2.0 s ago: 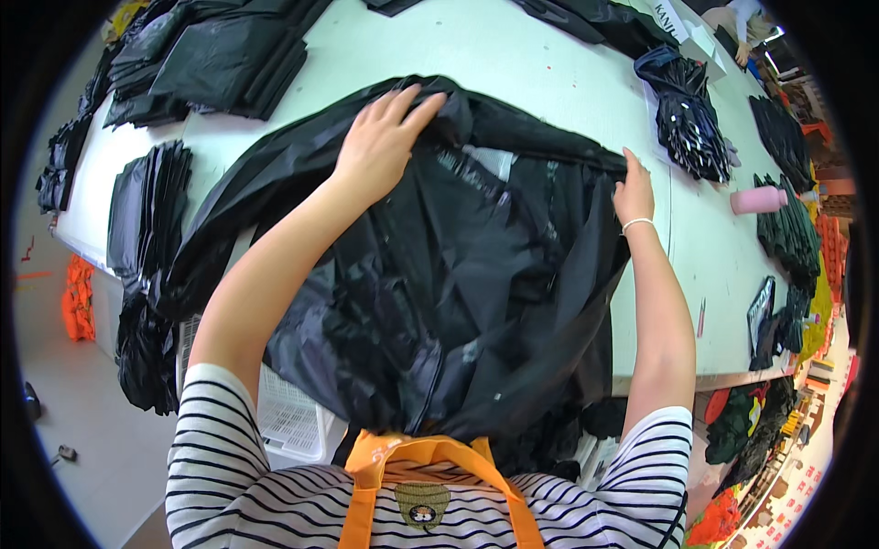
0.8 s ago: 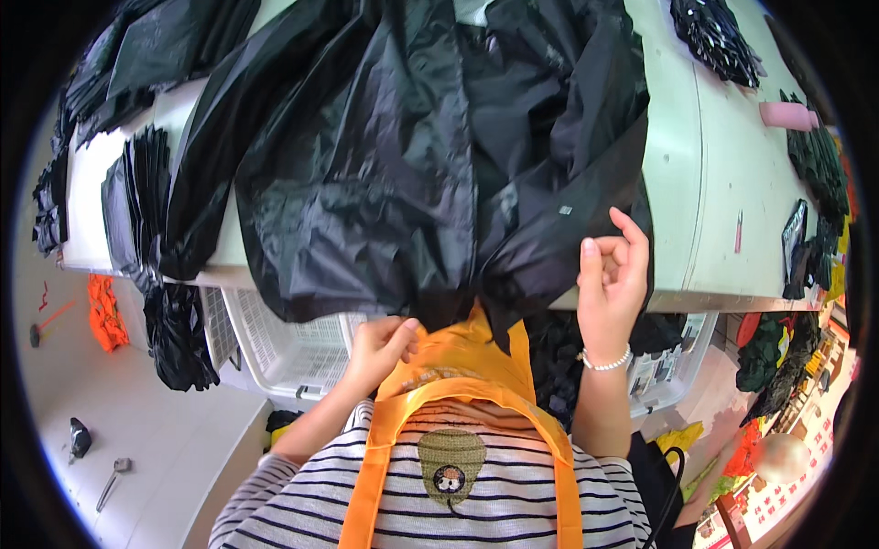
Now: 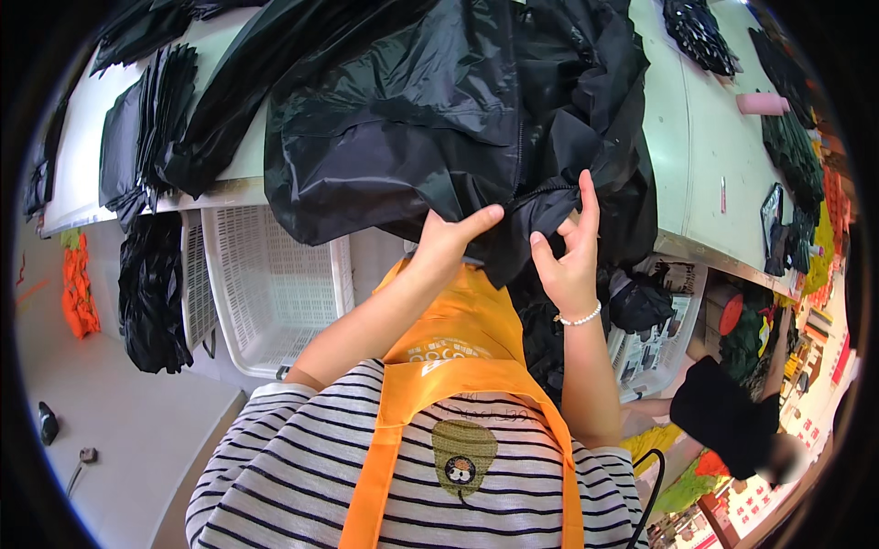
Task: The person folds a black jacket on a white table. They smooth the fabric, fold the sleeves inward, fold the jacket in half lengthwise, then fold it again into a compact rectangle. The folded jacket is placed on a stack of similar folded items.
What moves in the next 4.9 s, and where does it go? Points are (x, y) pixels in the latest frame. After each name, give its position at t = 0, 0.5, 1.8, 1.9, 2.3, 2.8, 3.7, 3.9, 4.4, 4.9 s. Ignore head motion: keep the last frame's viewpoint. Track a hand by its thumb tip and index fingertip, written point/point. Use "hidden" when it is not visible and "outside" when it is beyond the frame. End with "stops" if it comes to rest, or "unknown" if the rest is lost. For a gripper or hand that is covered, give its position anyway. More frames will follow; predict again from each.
black jacket: (474, 103) (499, 95) (504, 121) (508, 120) (492, 126) (486, 130) (490, 148) (486, 130) (511, 127) (484, 122)
left hand: (491, 208)/(484, 191) (477, 170)/(476, 173) (486, 261)/(484, 258) (487, 264)/(486, 259) (501, 275)/(500, 267) (509, 269)/(505, 265) (459, 297)/(455, 280) (438, 298)/(425, 264) (480, 305)/(480, 300) (445, 280)/(439, 266)
right hand: (538, 237)/(581, 177) (576, 198)/(596, 186) (611, 265)/(637, 225) (592, 255)/(604, 207) (520, 258)/(518, 221) (542, 279)/(554, 240) (590, 122)/(616, 98) (659, 136)/(694, 159) unknown

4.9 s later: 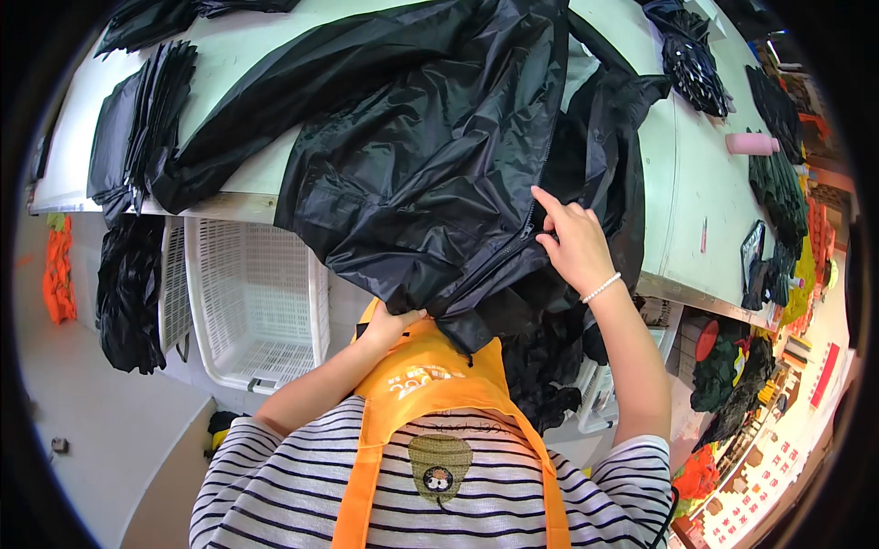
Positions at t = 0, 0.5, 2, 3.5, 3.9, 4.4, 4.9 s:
black jacket: (474, 158) (488, 159) (571, 96) (484, 104) (488, 117) (495, 122) (493, 106)
left hand: (422, 311)/(417, 297) (443, 328)/(412, 318) outside (486, 50)/(470, 60) (502, 60)/(482, 62) (505, 56)/(481, 60) (507, 45)/(501, 59)
right hand: (542, 238)/(536, 189) (517, 240)/(515, 201) (720, 151)/(748, 142) (504, 74)/(520, 42) (517, 64)/(536, 57) (517, 65)/(531, 60) (512, 55)/(528, 49)

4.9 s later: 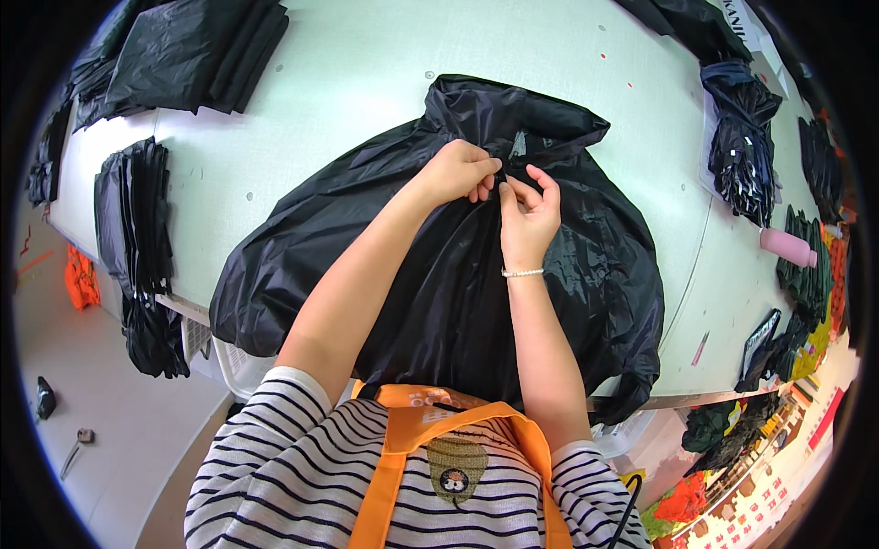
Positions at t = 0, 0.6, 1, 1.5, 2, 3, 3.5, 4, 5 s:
black jacket: (467, 261) (466, 268) (460, 259) (483, 261) (473, 262) (464, 285) (465, 287) (465, 289) (488, 239)
left hand: (499, 163)/(489, 186) (499, 169)/(479, 179) (461, 104)/(466, 92) (541, 156)/(511, 125) (509, 48)/(503, 18) (455, 343)/(442, 348) (452, 340)/(451, 340) (428, 349)/(424, 324) (445, 201)/(431, 184)
right hand: (502, 183)/(526, 169) (494, 179)/(515, 159) (498, 181)/(519, 173) (496, 183)/(519, 172) (482, 181)/(504, 163) (473, 339)/(474, 334) (459, 344)/(466, 334) (470, 344)/(482, 326) (543, 264)/(562, 255)

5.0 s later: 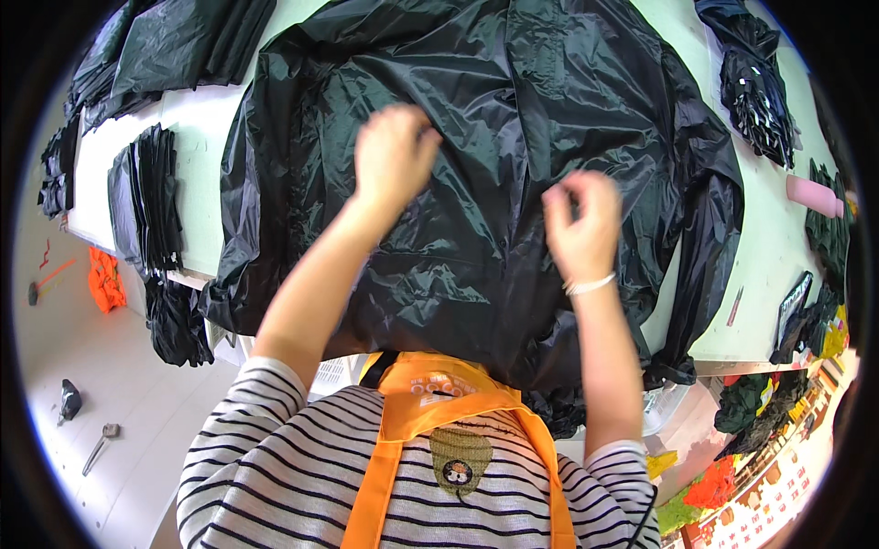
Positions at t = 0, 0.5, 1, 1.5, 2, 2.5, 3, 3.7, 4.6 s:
black jacket: (488, 172) (495, 167) (475, 173) (465, 181) (472, 194) (480, 208) (484, 205) (443, 180) (382, 376)
left hand: (439, 137)/(423, 123) (505, 231)/(481, 231) (500, 231)/(487, 244) (436, 329)/(436, 345) (473, 350)/(475, 343) (494, 356)/(495, 353) (496, 349)/(497, 348) (360, 343)/(346, 334) outside
right hand: (551, 195)/(570, 183) (522, 247)/(529, 244) (495, 254)/(507, 250) (498, 190)/(511, 186) (521, 361)/(530, 354) (503, 360)/(509, 356) (505, 367)/(500, 356) (694, 180)/(710, 176) (546, 276)/(551, 255)

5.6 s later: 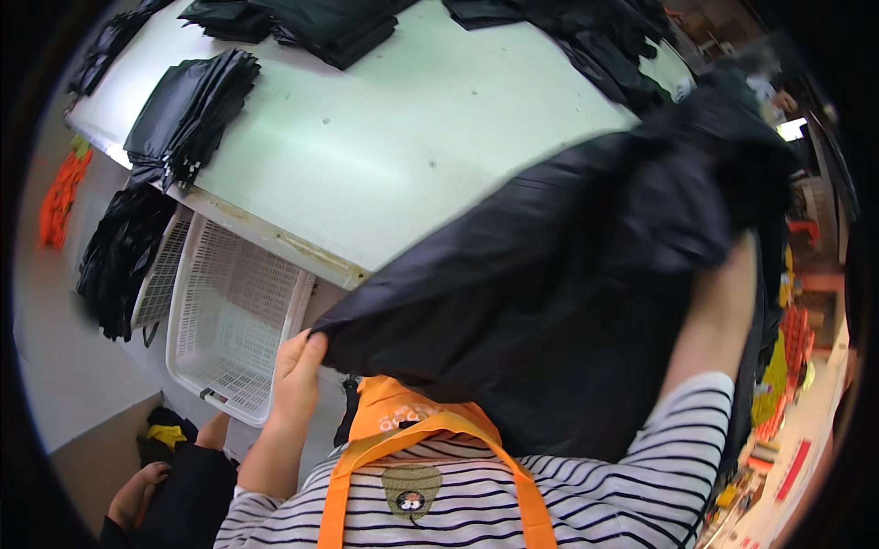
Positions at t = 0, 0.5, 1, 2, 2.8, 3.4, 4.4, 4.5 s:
black jacket: (563, 288) (476, 201) (480, 198) (480, 198) (496, 197) (484, 215) (457, 204) (455, 207)
left hand: (318, 334)/(340, 326) (385, 187)/(340, 144) (329, 53)/(314, 36) (415, 162)/(410, 114) (308, 233)/(278, 222) (260, 207)/(259, 212) (243, 242)/(251, 250) (238, 241)/(248, 247)
right hand: (727, 144)/(736, 127) (540, 171)/(549, 151) (591, 184)/(596, 174) (566, 237)/(597, 217) (597, 349)/(615, 359) (669, 349)/(676, 347) (570, 315)/(595, 296) (570, 315)/(594, 297)

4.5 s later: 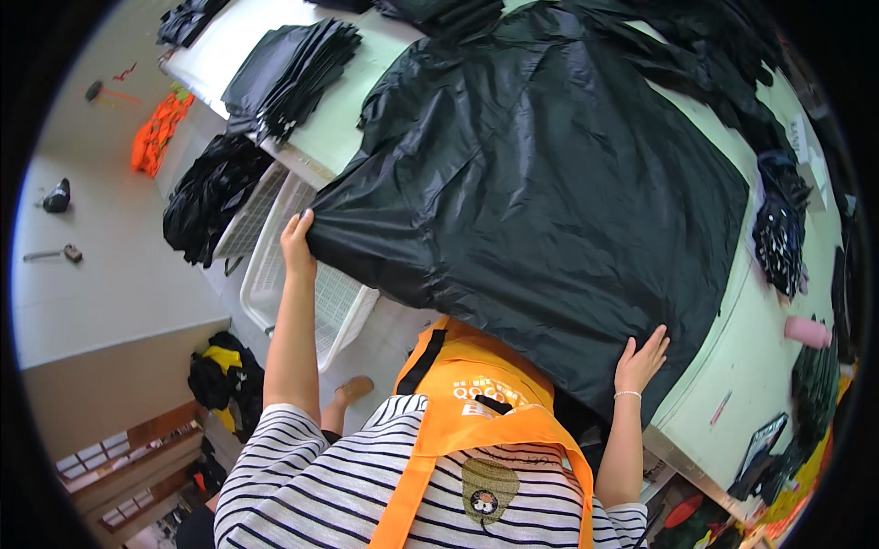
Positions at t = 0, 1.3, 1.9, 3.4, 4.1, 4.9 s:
black jacket: (538, 203) (552, 213) (548, 235) (602, 202) (561, 171) (573, 183)
left hand: (310, 210)/(320, 216) (352, 235)/(352, 233) (313, 278)/(328, 289) (367, 148)/(354, 145) (353, 239)/(349, 199) (478, 194)/(465, 187)
right hand: (634, 338)/(662, 325) (628, 304)/(664, 282) (629, 431)/(645, 409) (680, 370)/(698, 376) (523, 288)/(531, 263) (547, 267)/(571, 227)

